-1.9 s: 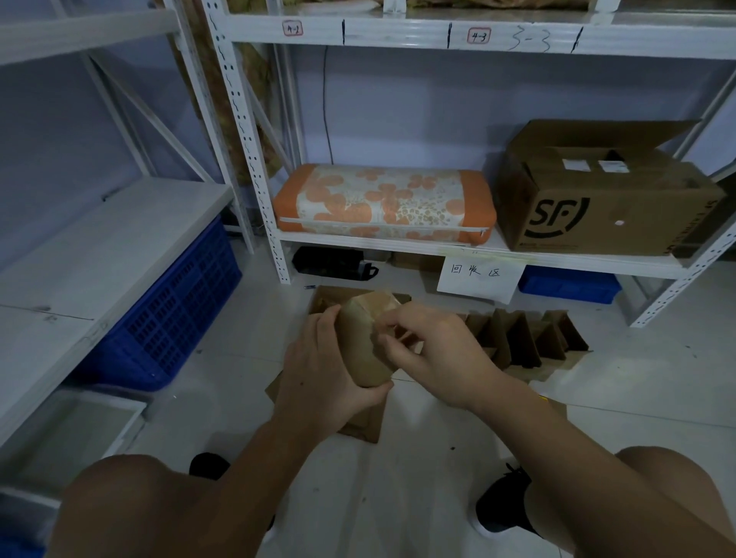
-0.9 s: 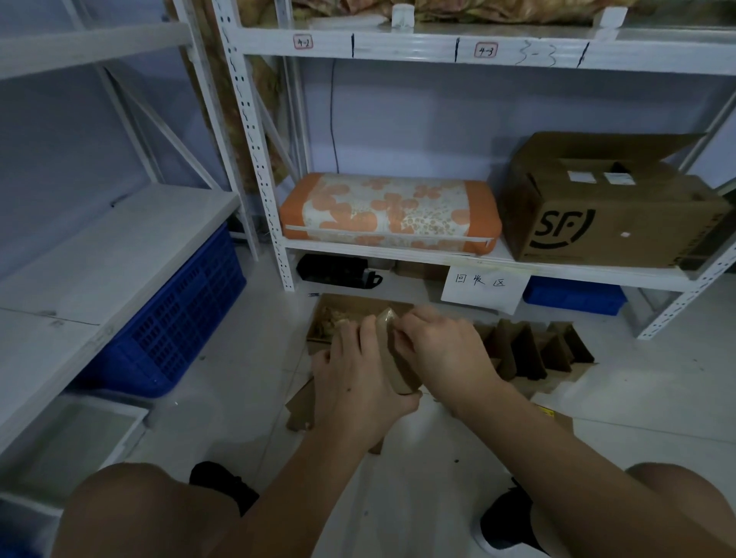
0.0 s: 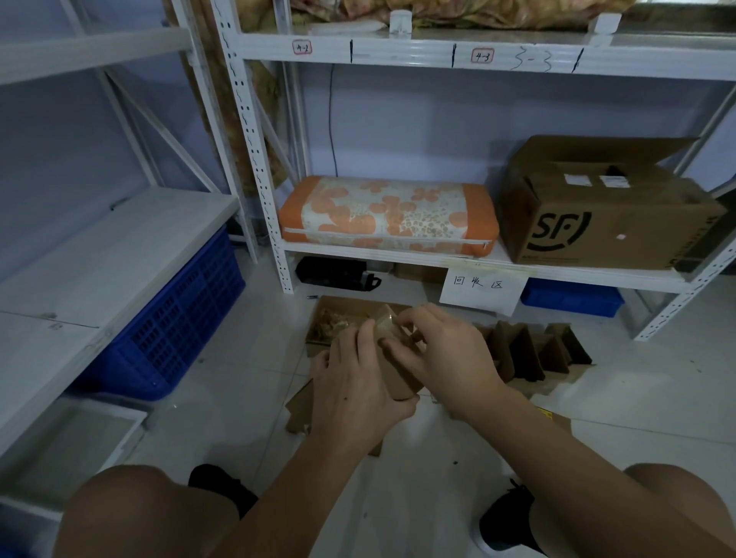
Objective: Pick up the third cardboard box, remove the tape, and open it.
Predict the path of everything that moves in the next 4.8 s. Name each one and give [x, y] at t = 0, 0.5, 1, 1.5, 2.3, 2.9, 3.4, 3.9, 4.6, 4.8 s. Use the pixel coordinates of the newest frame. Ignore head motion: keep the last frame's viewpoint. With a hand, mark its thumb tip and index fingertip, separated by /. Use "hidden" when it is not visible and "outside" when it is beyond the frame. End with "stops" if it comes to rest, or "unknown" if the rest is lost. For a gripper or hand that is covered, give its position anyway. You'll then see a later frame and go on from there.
brown cardboard box with yellow fragile sticker: [393, 360] [399, 362] [408, 377] [414, 381] [397, 365] [390, 360] [402, 387] [402, 400] stops
left hand: [416, 398]/[367, 323] [421, 400]/[373, 322] [426, 412]/[386, 329] [430, 417]/[396, 331] [419, 405]/[370, 327] [409, 402]/[360, 320] [415, 401]/[373, 326] [403, 399]/[366, 329] [389, 368]/[353, 325] [389, 362]/[354, 322]
right hand: [387, 340]/[397, 326] [406, 320]/[398, 319] [408, 337]/[411, 332] [411, 334]/[418, 333] [408, 312]/[409, 316] [394, 338]/[390, 332] [414, 322]/[410, 328] [404, 327]/[378, 328] [381, 346]/[380, 325] [386, 334]/[385, 327]

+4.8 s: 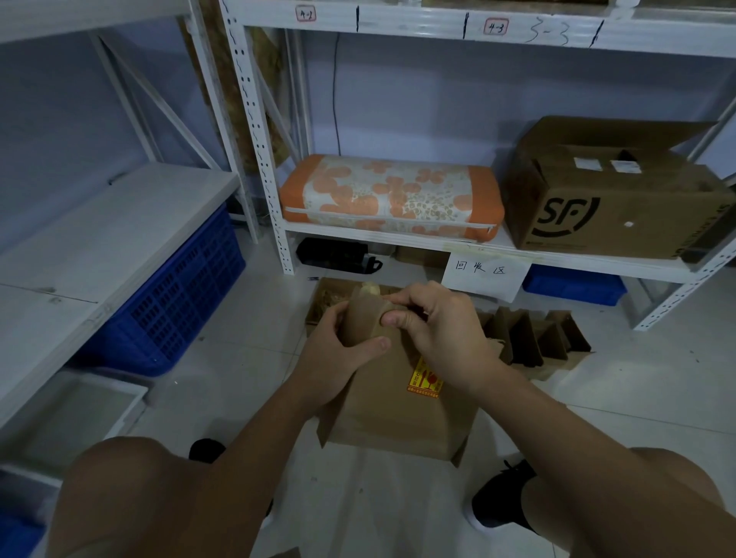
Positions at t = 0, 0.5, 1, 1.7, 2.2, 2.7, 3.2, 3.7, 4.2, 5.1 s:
brown cardboard box with yellow fragile sticker: [397, 382] [404, 386] [409, 384] [401, 382] [403, 391] [407, 396] [403, 397] [401, 378] [398, 372] [392, 374]
left hand: [388, 342]/[354, 301] [389, 339]/[364, 306] [398, 339]/[370, 308] [405, 343]/[371, 301] [412, 343]/[373, 305] [417, 346]/[370, 310] [406, 348]/[370, 312] [410, 329]/[367, 292] [402, 318]/[357, 282] [408, 324]/[348, 293]
right hand: [386, 314]/[385, 306] [387, 322]/[387, 291] [397, 292]/[395, 294] [397, 302]/[397, 302] [403, 322]/[400, 301] [406, 320]/[400, 304] [401, 325]/[397, 302] [407, 312]/[405, 289] [405, 302]/[401, 291] [401, 303]/[399, 300]

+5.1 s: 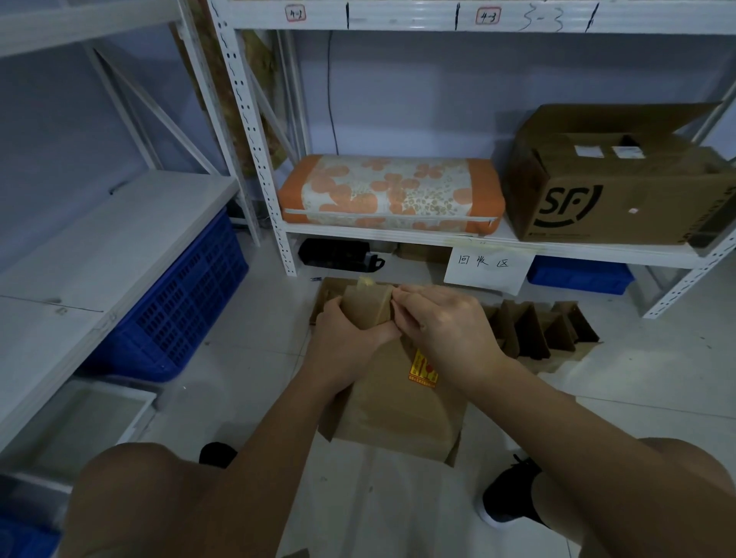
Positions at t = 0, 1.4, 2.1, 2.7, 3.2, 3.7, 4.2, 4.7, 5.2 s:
brown cardboard box with yellow fragile sticker: [393, 373] [407, 386] [386, 380] [380, 366] [401, 364] [390, 350] [398, 353] [406, 357] [408, 365]
left hand: [408, 321]/[348, 293] [407, 345]/[368, 302] [400, 346]/[359, 291] [403, 347]/[357, 281] [403, 321]/[355, 281] [413, 309]/[345, 274] [400, 315]/[340, 272] [415, 315]/[358, 269] [416, 329]/[363, 284]
right hand: [400, 300]/[397, 297] [401, 314]/[396, 305] [392, 325]/[380, 318] [402, 322]/[385, 318] [385, 313]/[385, 270] [396, 294]/[392, 280] [383, 306]/[376, 271] [388, 292]/[394, 284] [386, 316]/[391, 290]

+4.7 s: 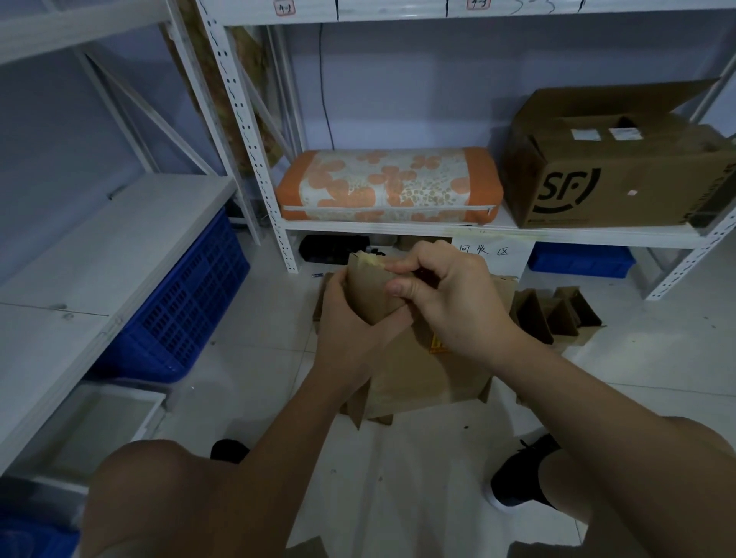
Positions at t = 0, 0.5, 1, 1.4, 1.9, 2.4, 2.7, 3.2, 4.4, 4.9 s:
brown cardboard box with yellow fragile sticker: [408, 345] [410, 353] [409, 350] [398, 346] [389, 330] [384, 332] [387, 333] [400, 352] [401, 365] [411, 375]
left hand: [415, 304]/[358, 261] [417, 318]/[364, 276] [406, 314]/[362, 273] [401, 329]/[358, 270] [401, 344]/[344, 266] [413, 357]/[358, 274] [411, 353]/[351, 277] [406, 350]/[350, 281] [401, 332]/[377, 278] [400, 312]/[390, 290]
right hand: [388, 282]/[393, 274] [386, 306]/[391, 280] [396, 286]/[389, 256] [395, 292]/[396, 294] [398, 300]/[389, 296] [380, 308]/[365, 291] [403, 294]/[391, 288] [408, 300]/[396, 309] [402, 302]/[413, 300] [408, 291]/[423, 297]

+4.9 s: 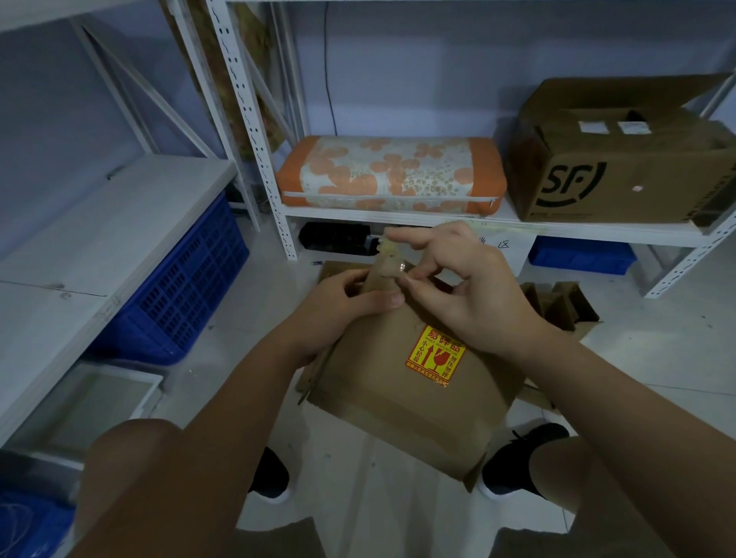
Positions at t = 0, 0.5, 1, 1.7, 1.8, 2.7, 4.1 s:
brown cardboard box with yellow fragile sticker: [406, 362] [406, 359] [403, 354] [391, 347] [391, 349] [393, 349] [403, 355]
left hand: [397, 299]/[389, 278] [399, 319]/[377, 272] [400, 316]/[368, 267] [404, 313]/[360, 258] [403, 314]/[356, 258] [394, 305]/[362, 256] [391, 305]/[371, 264]
right hand: [406, 278]/[420, 284] [423, 265]/[426, 246] [404, 286]/[392, 268] [410, 278]/[404, 271] [411, 280]/[404, 273] [397, 276]/[397, 264] [405, 268]/[397, 257]

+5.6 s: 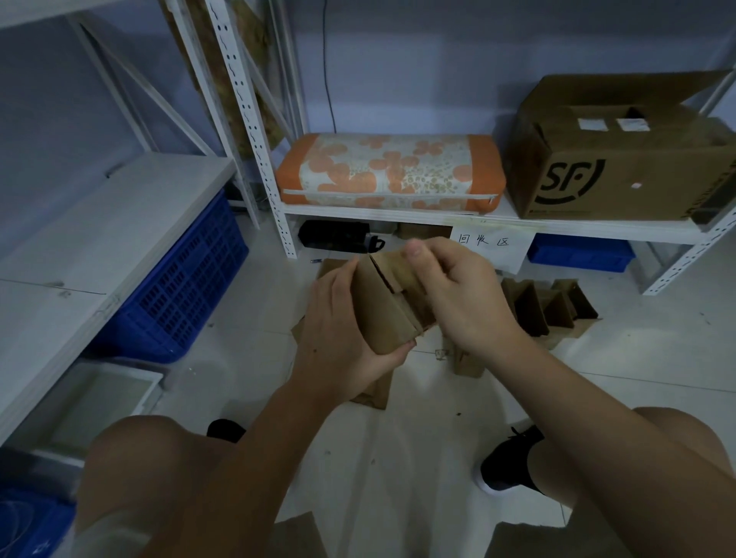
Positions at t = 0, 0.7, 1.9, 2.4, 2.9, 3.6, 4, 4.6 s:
brown cardboard box with yellow fragile sticker: [386, 311] [388, 326] [380, 308] [380, 303] [390, 341] [391, 352] [393, 360] [395, 381]
left hand: [413, 341]/[355, 262] [413, 359]/[368, 280] [406, 341]/[355, 272] [399, 318]/[336, 250] [388, 322]/[358, 258] [373, 328]/[357, 273] [380, 336]/[363, 274] [379, 335]/[374, 291]
right hand: [408, 244]/[404, 263] [404, 272]/[403, 278] [401, 259]/[401, 274] [409, 267]/[417, 264] [392, 295]/[378, 281] [384, 286]/[365, 270] [390, 291]/[389, 298] [401, 292]/[399, 301]

